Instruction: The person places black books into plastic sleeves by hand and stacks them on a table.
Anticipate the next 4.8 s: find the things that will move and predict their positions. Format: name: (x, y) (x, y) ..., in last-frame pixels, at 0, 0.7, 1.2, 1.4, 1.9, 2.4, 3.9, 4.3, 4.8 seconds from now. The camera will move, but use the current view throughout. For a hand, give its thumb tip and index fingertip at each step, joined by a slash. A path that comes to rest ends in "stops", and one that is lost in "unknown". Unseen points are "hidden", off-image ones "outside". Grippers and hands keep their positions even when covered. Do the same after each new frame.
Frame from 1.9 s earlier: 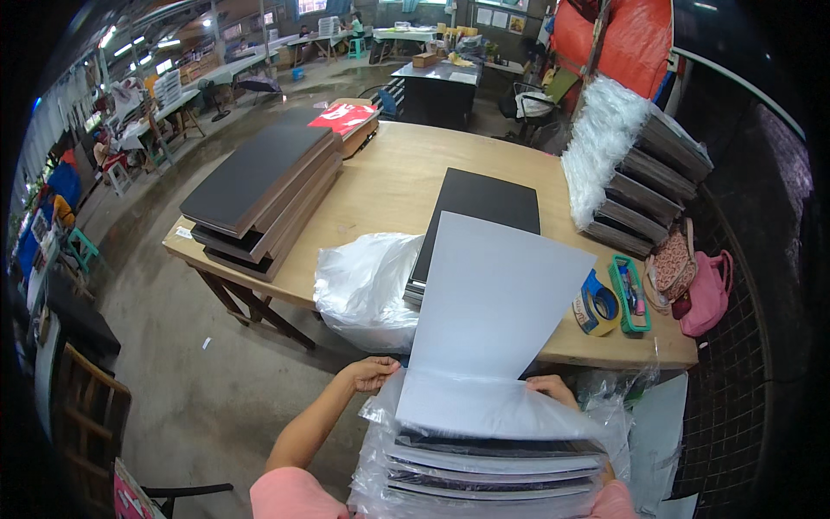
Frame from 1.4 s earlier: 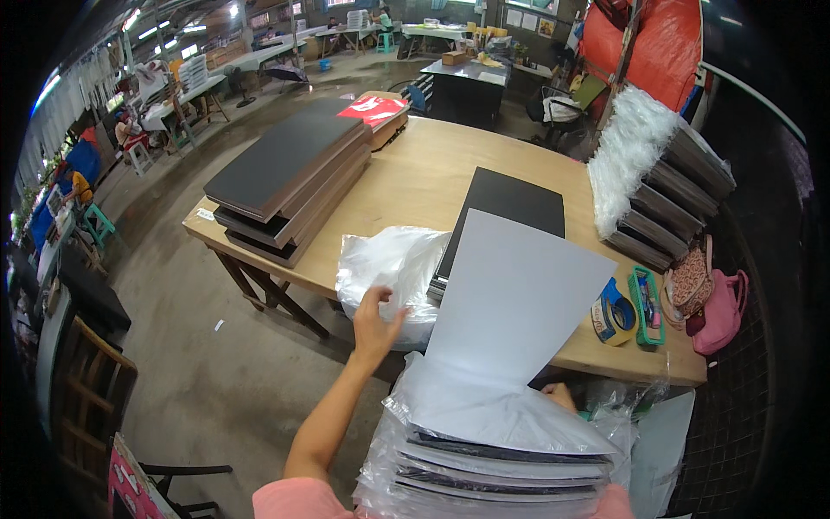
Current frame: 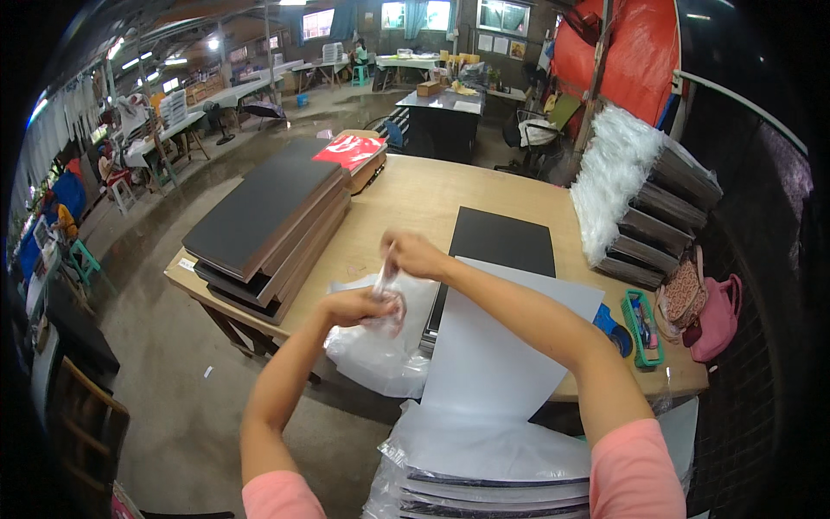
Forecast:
bundle of plastic-sleeved books: (493, 493) (493, 493) (493, 493) (493, 493) (493, 493) (493, 493) (613, 396) (596, 217) (541, 184)
thin black book: (495, 344) (495, 344) (495, 344) (495, 344) (502, 366) (491, 447) hidden hidden hidden
clear plastic sleeve: (386, 305) (440, 408) (496, 391) (521, 343) (519, 343) (492, 451) hidden hidden hidden
left hand: (387, 286)/(393, 309) (375, 395)/(397, 390) (386, 339)/(401, 339) (442, 313)/(429, 312) (434, 324)/(438, 327) (408, 401)/(413, 411) (487, 389)/(440, 303) (463, 185)/(443, 150) (460, 263)/(442, 252)
right hand: (383, 259)/(388, 262) (577, 408)/(557, 426) (619, 422)/(608, 427) (607, 350)/(607, 348) (603, 334)/(600, 343) (544, 423)/(541, 424) (612, 393)/(647, 346) (614, 220)/(610, 192) (556, 272)/(573, 252)

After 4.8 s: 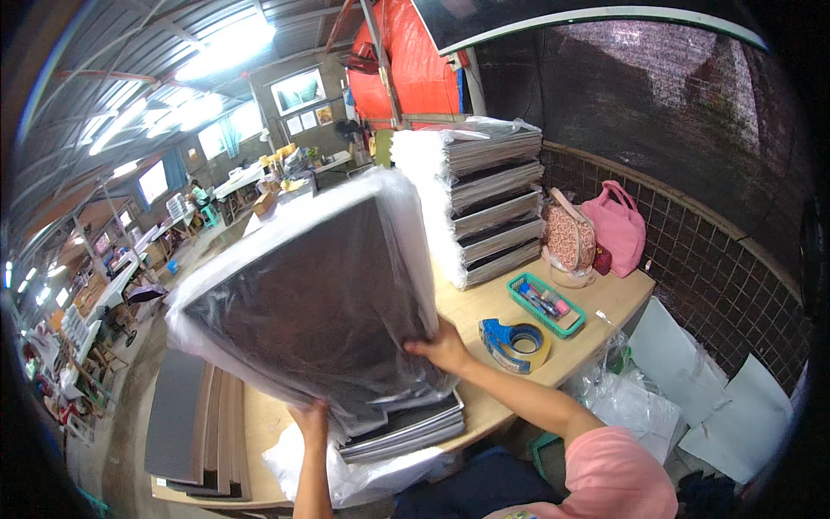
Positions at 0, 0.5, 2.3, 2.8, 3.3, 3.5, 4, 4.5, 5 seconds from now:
bundle of plastic-sleeved books: (324, 305) (359, 150) (448, 129) stops
stack of black books: (179, 415) (179, 415) (182, 414) (175, 418) (328, 467) (426, 450) (434, 440) (411, 466) (411, 466)
thin black book: hidden hidden (171, 411) (157, 422) (309, 477) (419, 461) (432, 449) (406, 476) (406, 476)
left hand: (325, 393)/(313, 387) (302, 189)/(303, 191) (178, 464)/(178, 483) (178, 447)/(185, 448) outside/(315, 518) (414, 514)/(388, 493) (405, 503)/(379, 492) (264, 447)/(263, 436) (266, 424)/(251, 426)
right hand: (406, 349)/(418, 313) (408, 147)/(425, 153) (429, 156)/(424, 137) (202, 406)/(229, 431) (412, 503)/(393, 452) (495, 484)/(491, 447) (497, 473)/(498, 442) (384, 469)/(381, 460) (283, 409)/(278, 402)

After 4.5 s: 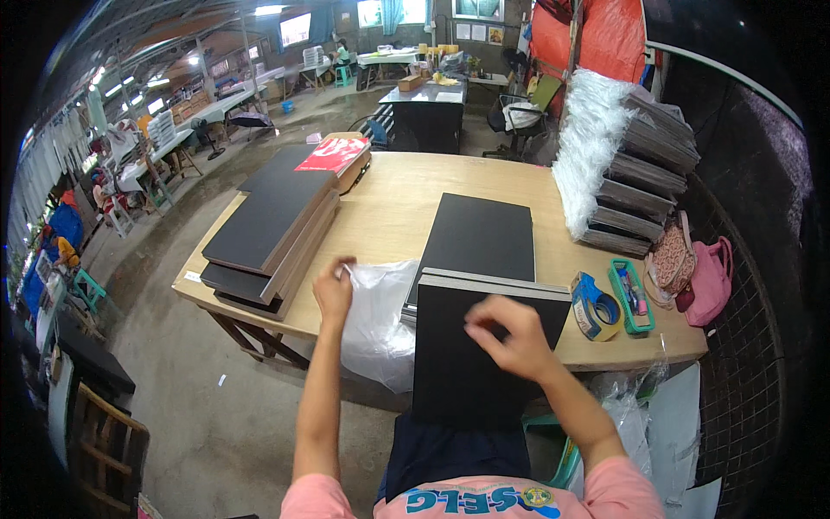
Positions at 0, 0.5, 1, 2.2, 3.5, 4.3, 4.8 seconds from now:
thin black book: (480, 353) (480, 353) (480, 353) (480, 353) (464, 458) (452, 454) (452, 454)
clear plastic sleeve: (379, 311) (375, 296) (375, 277) (441, 413) (463, 460) (452, 457) (452, 457)
clear plastic sleeve: hidden hidden hidden hidden hidden (379, 303) (366, 331)
left hand: (342, 269)/(349, 259) (359, 249)/(342, 245) (367, 248)/(359, 230) (310, 353)/(348, 398) (399, 416)/(401, 420) (379, 243)/(380, 258) (350, 335)/(349, 341)
right hand: (472, 331)/(476, 321) (380, 246)/(379, 237) (388, 225)/(389, 217) (561, 425)/(545, 445) (527, 434)/(526, 436) (447, 265)/(445, 246) (382, 344)/(378, 348)

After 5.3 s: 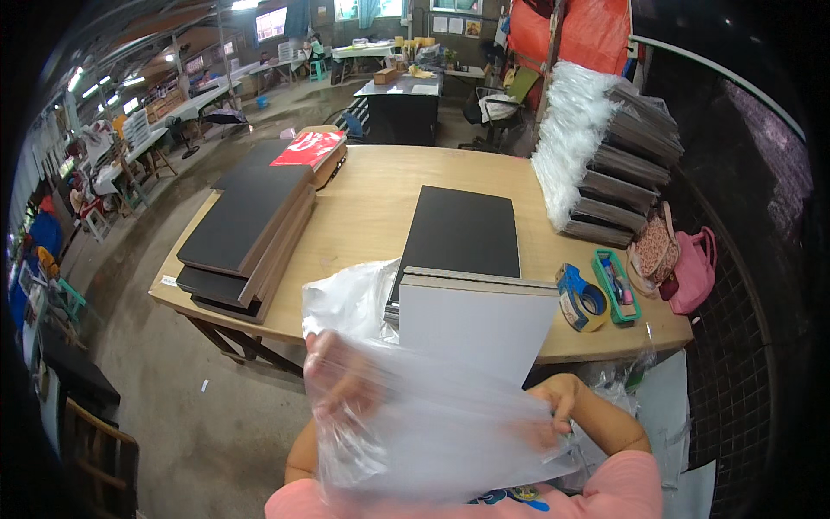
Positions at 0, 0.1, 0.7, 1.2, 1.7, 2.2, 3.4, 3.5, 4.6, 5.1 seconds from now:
thin black book: (469, 340) (469, 340) (460, 385) (449, 451) (452, 456) stops
clear plastic sleeve: (428, 415) (452, 398) (463, 368) (449, 454) (453, 458) stops
thin black book: hidden hidden (463, 354) (463, 354) (463, 354) (463, 354) (463, 354) (463, 354) (461, 382) (466, 423)
clear plastic sleeve: hidden hidden hidden hidden hidden (355, 302) (317, 383) (338, 388) (468, 359) (465, 421)
left hand: (337, 407)/(393, 394) (359, 384)/(393, 352) (391, 360)/(396, 363) (382, 410)/(386, 418) (361, 329)/(363, 313) (340, 230)/(336, 234) (221, 361)/(271, 363) (206, 367)/(247, 349) (391, 357)/(390, 358) (385, 407)/(390, 408)
right hand: (564, 436)/(553, 446) (588, 409)/(576, 411) (561, 350)/(555, 350) (520, 426)/(518, 426) (510, 427)/(521, 416) (362, 256)/(353, 240) (445, 402)/(435, 409) (484, 411)/(469, 411) (565, 332)/(563, 332) (537, 415)/(530, 414)

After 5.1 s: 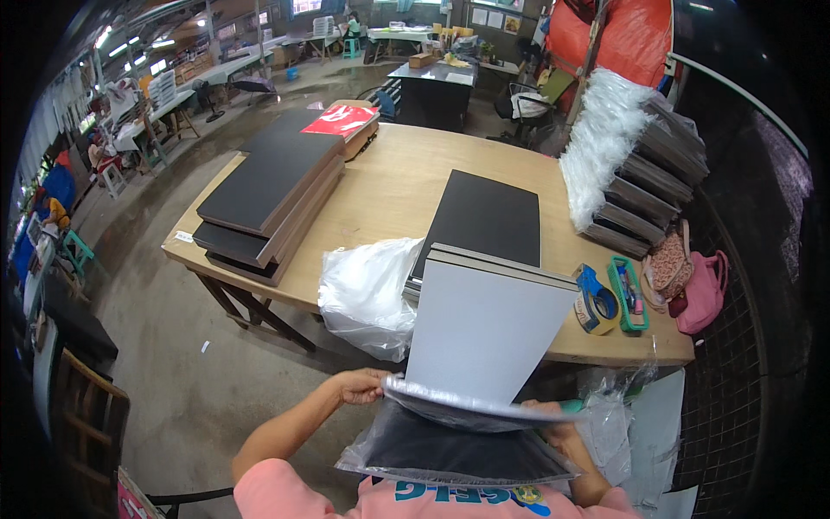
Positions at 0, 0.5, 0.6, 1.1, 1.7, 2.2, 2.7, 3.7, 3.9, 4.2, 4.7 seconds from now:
thin black book: (473, 407) (467, 436) (465, 435) (469, 431) (469, 431) (469, 431) (469, 431) hidden hidden hidden hidden
clear plastic sleeve: (473, 405) (467, 438) (465, 438) (469, 434) (469, 434) (469, 434) (469, 434) hidden hidden hidden hidden
thin black book: (485, 330) (485, 330) (485, 330) (485, 330) (485, 330) (485, 330) (485, 330) (456, 436) stops
clear plastic sleeve: hidden hidden hidden (380, 268) (384, 276) (459, 399) (505, 318) (456, 439) stops
left hand: (394, 382)/(398, 383) (390, 331)/(386, 316) (384, 304)/(388, 289) (376, 223)/(372, 225) (379, 274)/(382, 294) (332, 346)/(359, 360) (419, 299)/(425, 269) (380, 383)/(383, 388) (346, 333)/(333, 329) (355, 268)/(344, 264) (372, 238)/(371, 244)
right hand: (540, 412)/(534, 409) (506, 418)/(513, 414) (512, 420)/(521, 413) (393, 229)/(392, 218) (376, 265)/(372, 262) (546, 356)/(516, 363) (580, 332)/(581, 334) (510, 416)/(509, 416) (504, 414)/(505, 417) (514, 409)/(516, 395) (387, 229)/(387, 219)

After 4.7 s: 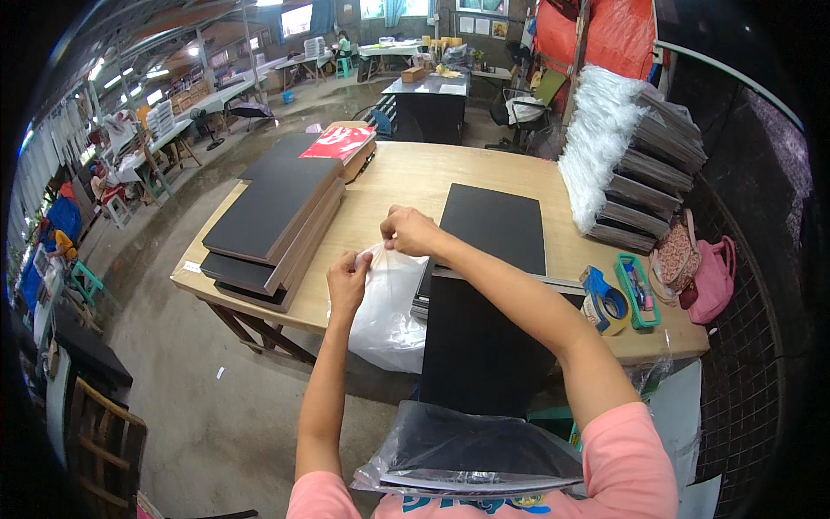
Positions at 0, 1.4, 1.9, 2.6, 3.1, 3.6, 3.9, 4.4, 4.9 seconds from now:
thin black book: (485, 350) (498, 367) (490, 414) (482, 447) stops
clear plastic sleeve: (386, 298) (506, 348) (490, 410) (482, 450) stops
thin black book: hidden (491, 344) (491, 344) (491, 344) (491, 344) (491, 344) (491, 344) (491, 344) (499, 390)
clear plastic sleeve: hidden hidden hidden hidden (386, 296) (381, 342) (454, 378) (508, 346) (504, 377)
left hand: (375, 260)/(375, 266) (430, 337)/(437, 321) (406, 397)/(407, 402) (380, 326)/(382, 317) (384, 241)/(380, 244) (344, 351)/(360, 353) (337, 395)/(371, 381) (433, 322)/(432, 293) (426, 355)/(429, 369)
right hand: (389, 250)/(389, 240) (593, 340)/(590, 321) (559, 415)/(553, 416) (533, 427)/(535, 422) (405, 250)/(402, 232) (405, 361)/(400, 353) (540, 356)/(532, 369) (595, 341)/(591, 335) (599, 372)/(591, 368)

